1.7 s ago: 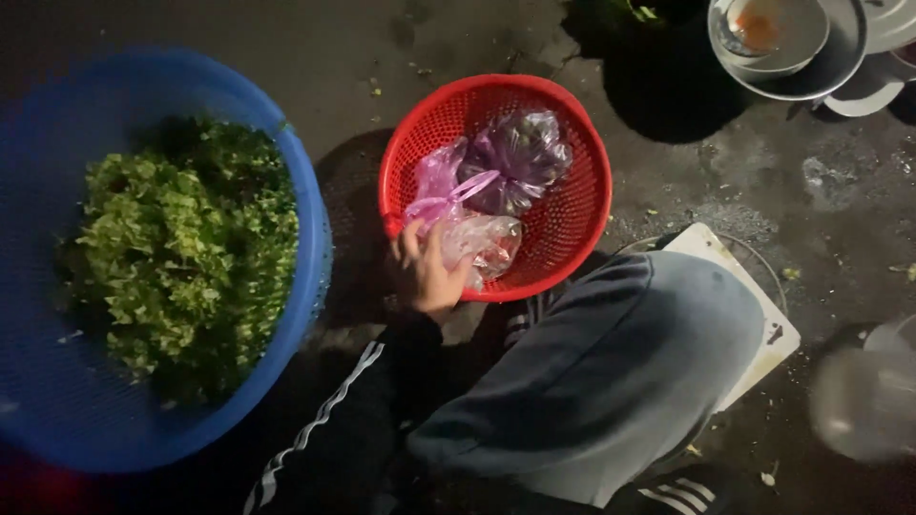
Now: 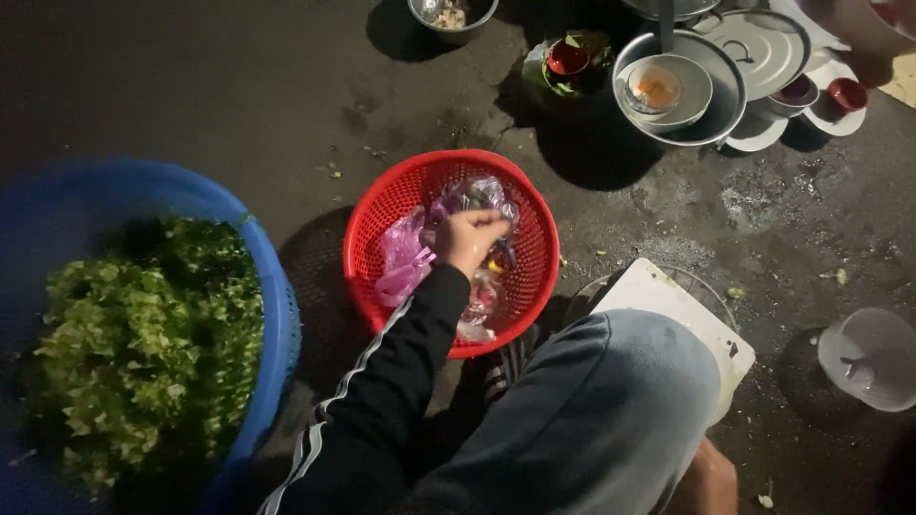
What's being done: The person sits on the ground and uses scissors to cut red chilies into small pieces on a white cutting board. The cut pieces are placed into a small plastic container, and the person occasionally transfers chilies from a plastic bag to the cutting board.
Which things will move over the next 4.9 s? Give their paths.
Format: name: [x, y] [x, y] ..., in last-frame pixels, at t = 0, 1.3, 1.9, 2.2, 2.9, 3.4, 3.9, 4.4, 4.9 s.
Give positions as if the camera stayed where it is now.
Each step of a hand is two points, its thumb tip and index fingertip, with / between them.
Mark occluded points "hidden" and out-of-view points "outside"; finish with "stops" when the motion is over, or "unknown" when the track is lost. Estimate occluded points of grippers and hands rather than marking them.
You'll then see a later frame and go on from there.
clear plastic bag of red chilies: [481, 293] [471, 292] [486, 279] [489, 266] [501, 269] [540, 263] [672, 302] [676, 314] [689, 304]
purple-handled scissors: hidden [750, 342] [544, 303] [569, 257] [591, 274] [673, 221] [890, 271] [827, 299] [814, 265]
left hand: [502, 228]/[503, 221] [463, 297]/[437, 277] [500, 234]/[498, 230] [461, 243]/[460, 233] [464, 283]/[447, 240] [480, 230]/[496, 211] [632, 235]/[639, 225] [650, 276]/[652, 223] [646, 344]/[682, 265]
right hand: [666, 451]/[676, 457] [750, 372]/[766, 352] [510, 298]/[533, 278] [556, 262]/[556, 249] [569, 281]/[587, 252] [639, 235]/[664, 210] [848, 277]/[886, 251] [805, 315]/[832, 301] [799, 289]/[815, 280]

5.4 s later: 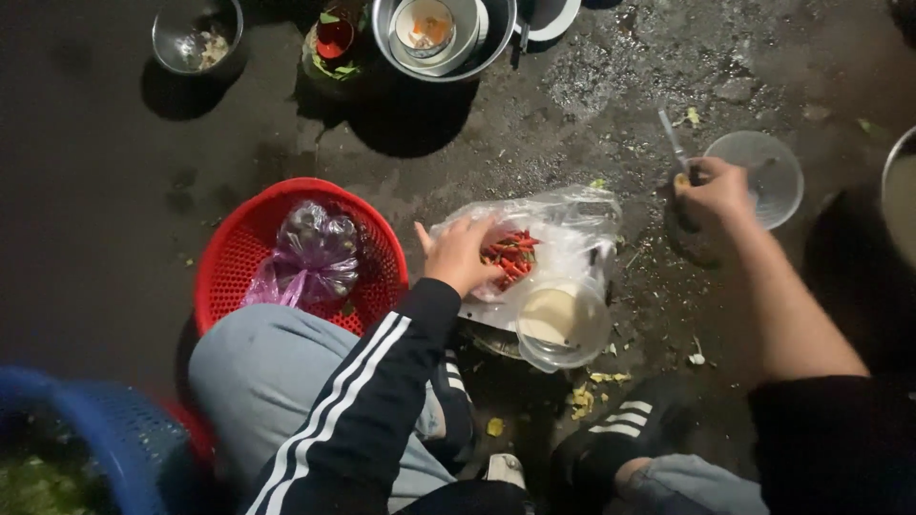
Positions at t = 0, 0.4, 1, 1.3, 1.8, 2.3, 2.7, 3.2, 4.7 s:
purple-handled scissors: [680, 163] [722, 280] [644, 378] [570, 399] [565, 382] [556, 377] [555, 377] [557, 379] [548, 377]
small red chili: hidden hidden [498, 256] [492, 293] [546, 336] [544, 338] [544, 336] [543, 333] [537, 329]
left hand: [502, 277]/[494, 216] [487, 253]/[486, 263] [492, 261]/[493, 255] [491, 294]/[486, 284] [539, 349]/[535, 332] [540, 352]/[539, 340] [539, 352]/[538, 338] [538, 348]/[536, 335] [538, 342]/[534, 331]
right hand: [672, 188]/[683, 167] [699, 307]/[699, 285] [622, 389]/[623, 369] [550, 406]/[547, 400] [552, 385]/[549, 387] [542, 383]/[543, 379] [541, 386]/[541, 379] [539, 392]/[542, 385] [535, 385]/[539, 383]

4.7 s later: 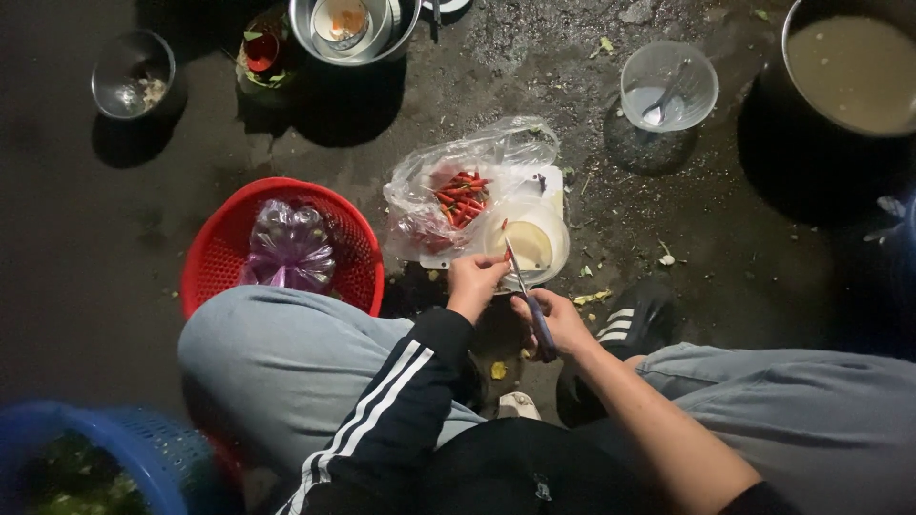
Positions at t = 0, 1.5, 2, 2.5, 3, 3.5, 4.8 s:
purple-handled scissors: [524, 290] [526, 293] [528, 295] [526, 297] [524, 297] [527, 300] [542, 286]
left hand: [510, 267]/[505, 260] [508, 267]/[505, 258] [508, 266]/[503, 260] [506, 268]/[504, 260] [502, 266]/[500, 260] [504, 265]/[504, 261] [457, 206]/[453, 208]

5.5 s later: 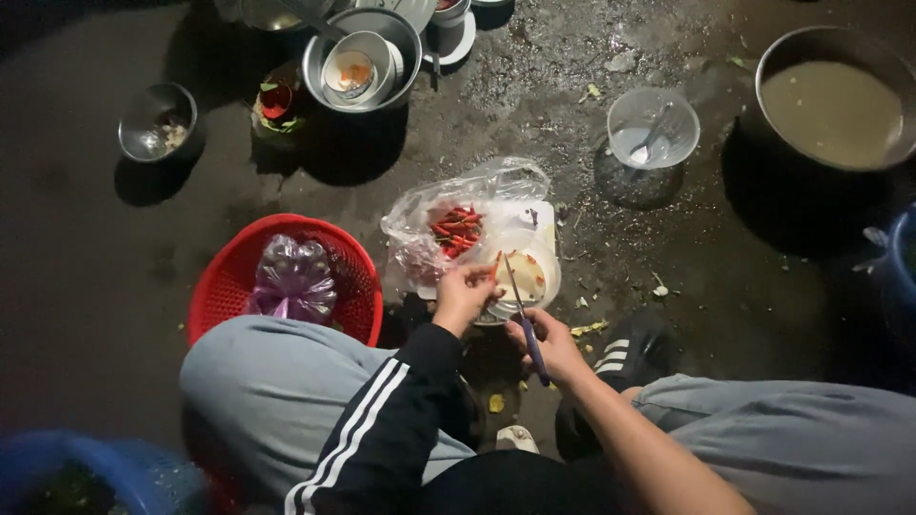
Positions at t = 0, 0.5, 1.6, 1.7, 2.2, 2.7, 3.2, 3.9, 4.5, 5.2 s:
small red chili: [497, 262] [507, 284] stops
left hand: [499, 286]/[497, 272] [508, 300]/[505, 284] [517, 301]/[509, 289] [519, 303]/[513, 291] [515, 301]/[510, 289] stops
right hand: [507, 324]/[512, 318] [503, 330]/[512, 327] [504, 337]/[516, 329] [507, 338]/[517, 330] [499, 338]/[515, 331] [505, 339]/[518, 330] [498, 340]/[515, 330] [498, 342]/[516, 335] [507, 339]/[521, 334] [508, 340]/[520, 332]

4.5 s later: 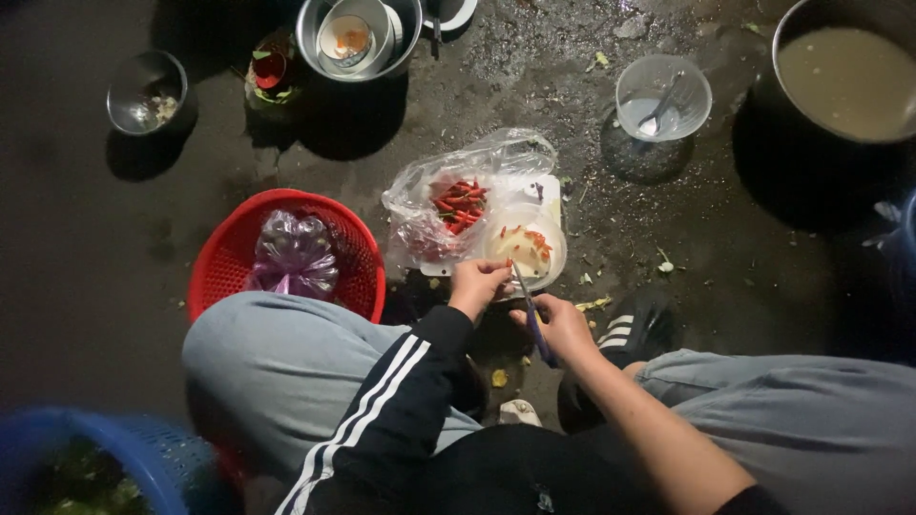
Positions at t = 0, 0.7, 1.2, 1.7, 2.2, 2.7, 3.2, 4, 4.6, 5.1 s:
small red chili: hidden hidden hidden hidden hidden hidden hidden [471, 244] [490, 256] [496, 255]
left hand: [515, 275]/[511, 267] [514, 275]/[511, 267] [505, 272]/[503, 266] [498, 271]/[499, 267] [497, 267]/[495, 264] [486, 281]/[489, 278] [437, 199]/[435, 204] [469, 255]/[463, 246] [482, 252]/[475, 244] [499, 261]/[482, 244]

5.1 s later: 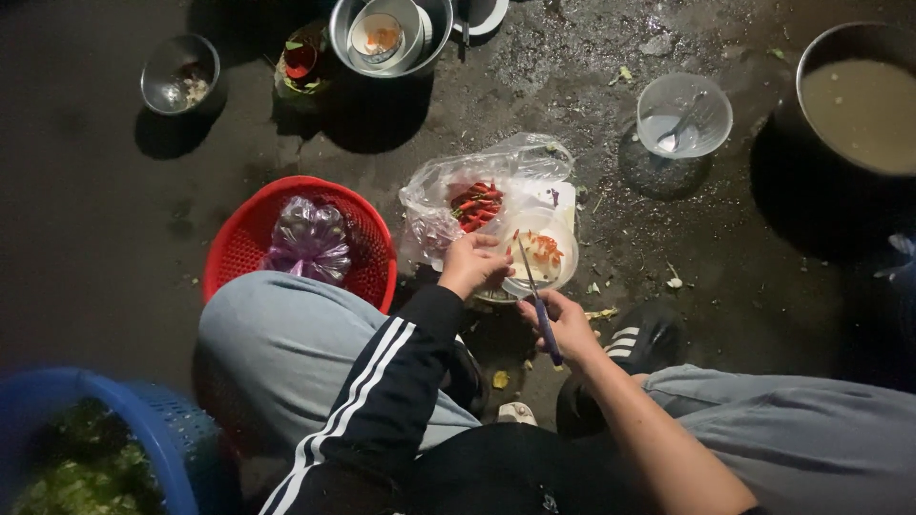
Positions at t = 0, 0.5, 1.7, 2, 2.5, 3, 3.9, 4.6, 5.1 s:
left hand: [512, 259]/[496, 241] [518, 267]/[515, 248] [522, 272]/[516, 255] [521, 276]/[517, 256] [521, 276]/[517, 257] [521, 272]/[515, 255] [523, 271]/[521, 253] [516, 274]/[513, 263] [517, 273]/[513, 263]

